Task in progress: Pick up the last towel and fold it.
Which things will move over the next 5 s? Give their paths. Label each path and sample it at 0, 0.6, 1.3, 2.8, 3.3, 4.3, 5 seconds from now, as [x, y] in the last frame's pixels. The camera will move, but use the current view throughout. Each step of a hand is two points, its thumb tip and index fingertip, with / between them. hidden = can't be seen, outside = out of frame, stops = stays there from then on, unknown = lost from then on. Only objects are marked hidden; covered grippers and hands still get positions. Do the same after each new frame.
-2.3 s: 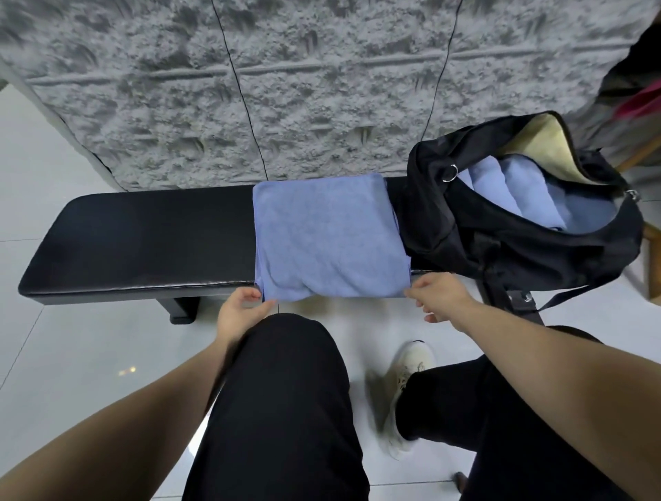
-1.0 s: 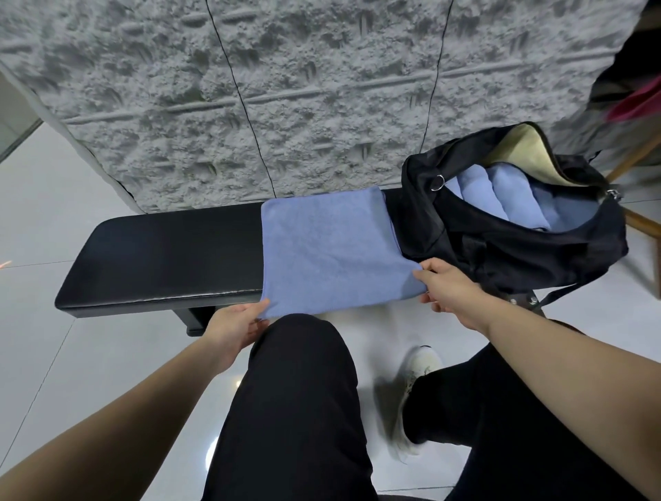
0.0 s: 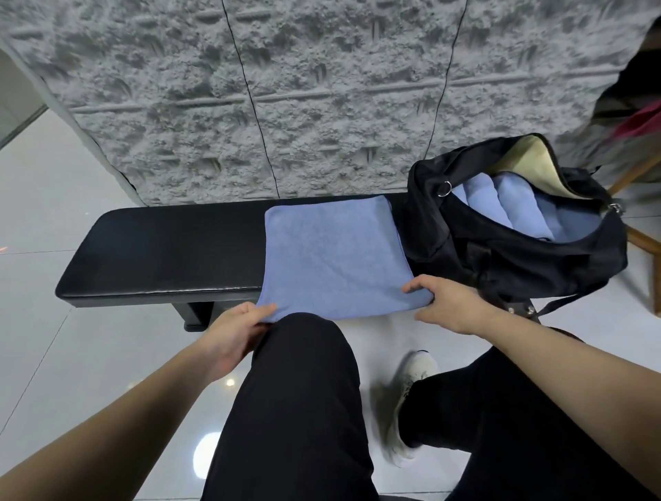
light blue towel: [336, 260] [331, 243] [332, 231] [324, 229] [327, 229] [335, 229] [335, 234]
left hand: [281, 304]/[268, 318] [262, 266]/[269, 265] [278, 206]/[268, 212] [269, 200]/[256, 199] [285, 219]/[278, 200] [307, 251]/[313, 234] [324, 293]/[324, 275]
right hand: [417, 313]/[405, 292] [393, 228]/[395, 234] [383, 192]/[386, 204] [360, 219]/[367, 222] [360, 217]/[361, 218] [368, 250]/[369, 259] [357, 285]/[358, 270]

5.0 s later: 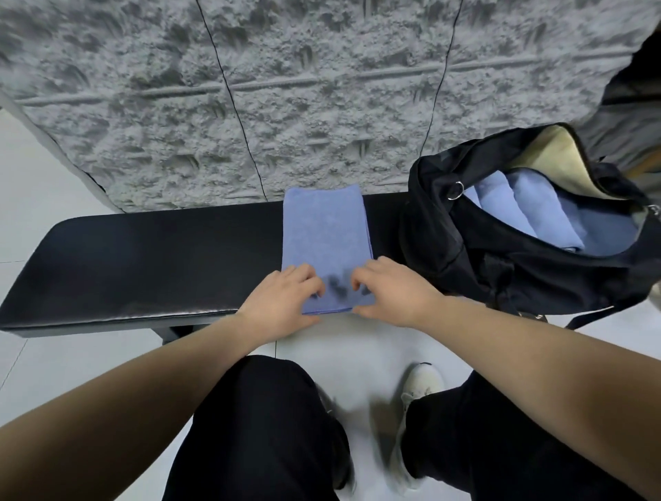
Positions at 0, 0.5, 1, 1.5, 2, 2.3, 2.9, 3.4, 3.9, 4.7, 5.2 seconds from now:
left hand: [316, 316]/[316, 295] [312, 302]/[320, 288] [313, 297]/[319, 304] [310, 294]/[318, 294] [301, 292]/[317, 293] [311, 312]/[314, 303] [313, 295]/[319, 298] [311, 286]/[321, 287] [308, 301]/[307, 305] [317, 297]/[319, 297] [313, 284]/[317, 282]
right hand: [355, 306]/[356, 288] [356, 291]/[343, 285] [367, 293]/[362, 292] [371, 289]/[368, 293] [380, 289]/[359, 291] [366, 300]/[359, 293] [374, 294]/[362, 294] [368, 281]/[358, 282] [370, 297]/[372, 294] [368, 291]/[360, 284] [371, 276]/[360, 277]

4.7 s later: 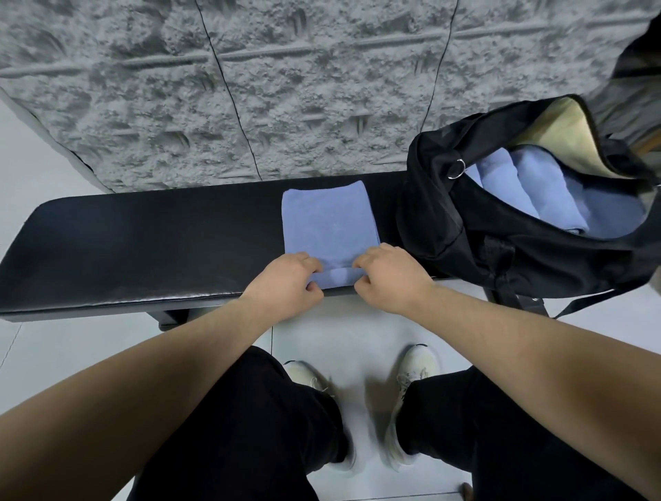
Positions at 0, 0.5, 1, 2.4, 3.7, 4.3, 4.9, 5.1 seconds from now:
light blue towel: [330, 233] [329, 231] [331, 229] [333, 240] [335, 250] [334, 247] [338, 256] [340, 261]
left hand: [311, 280]/[313, 280] [307, 267]/[311, 265] [301, 263]/[311, 265] [307, 271]/[318, 263] [314, 281]/[314, 278] [312, 265]/[318, 261] [321, 282]/[329, 256] [321, 285]/[329, 265]
right hand: [364, 273]/[355, 266] [367, 258]/[355, 260] [374, 287]/[369, 280] [372, 265]/[361, 261] [359, 276]/[355, 266] [360, 278]/[347, 259] [360, 277]/[348, 258] [363, 279]/[354, 264]

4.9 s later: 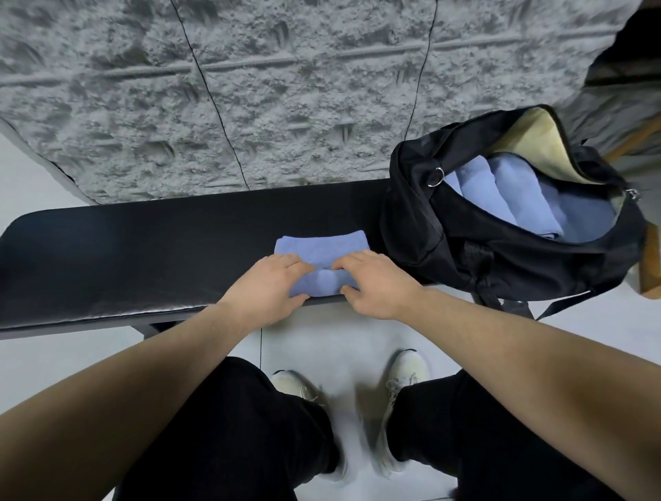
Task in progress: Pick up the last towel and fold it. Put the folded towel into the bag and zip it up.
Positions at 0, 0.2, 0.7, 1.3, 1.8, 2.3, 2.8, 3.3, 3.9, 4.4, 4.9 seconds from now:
light blue towel: [322, 264] [325, 270] [324, 268] [322, 265] [323, 278] [322, 274] [321, 265] [316, 259] [344, 239] [465, 213] [593, 207]
left hand: [306, 292]/[313, 265] [306, 295]/[313, 274] [307, 285]/[310, 280] [303, 288]/[312, 263] [307, 287]/[314, 267] [304, 301]/[313, 267] [298, 270]/[316, 255] [292, 275]/[298, 236] [322, 226]/[315, 212] [473, 181]/[432, 172] [550, 166]/[556, 177]
right hand: [345, 285]/[333, 266] [348, 288]/[339, 273] [342, 290]/[333, 262] [346, 275]/[328, 255] [337, 291]/[332, 265] [336, 278]/[330, 264] [344, 281]/[328, 250] [337, 274]/[325, 238] [350, 254]/[358, 217] [459, 233]/[471, 167] [583, 177]/[578, 137]

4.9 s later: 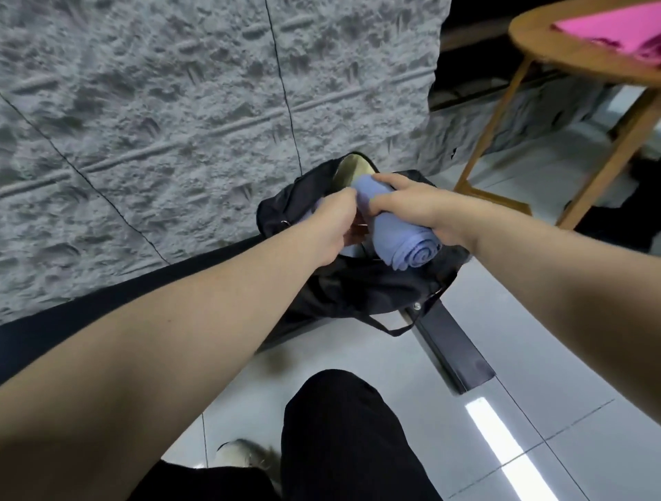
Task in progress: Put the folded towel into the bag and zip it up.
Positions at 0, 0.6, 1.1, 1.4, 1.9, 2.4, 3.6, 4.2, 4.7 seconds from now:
light blue towel: [393, 227] [422, 215] [410, 211] [399, 204] [381, 194] [385, 200] [339, 234] [339, 234] hidden
black duffel bag: [362, 263] [368, 254] [365, 254] [360, 243] [354, 236] [355, 240] [294, 265] [244, 283] [254, 285]
left hand: [354, 202]/[367, 209] [399, 201]/[393, 209] [404, 224]/[388, 225] [409, 233]/[400, 233] [418, 241]/[410, 253] [414, 248]/[418, 241] [222, 273]/[187, 278] [168, 288]/[156, 271] [307, 239]/[297, 226]
right hand: [367, 209]/[366, 177] [405, 192]/[406, 194] [388, 202]/[390, 206] unknown

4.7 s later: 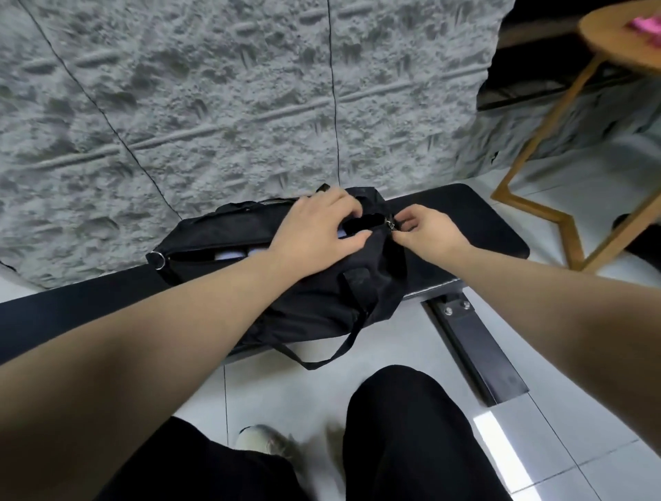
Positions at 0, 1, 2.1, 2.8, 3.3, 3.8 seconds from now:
black duffel bag: [299, 274] [296, 254] [294, 267] [279, 270] [276, 269] [285, 272]
left hand: [365, 232]/[354, 218] [401, 207]/[405, 209] [290, 209]/[293, 212] [224, 223]/[229, 224] [151, 245]/[151, 265] [168, 260]/[172, 255]
right hand: [389, 234]/[395, 219] [392, 234]/[388, 212] [348, 222]/[348, 218] [285, 237]/[288, 228] [265, 233]/[274, 232] [280, 247]/[275, 238]

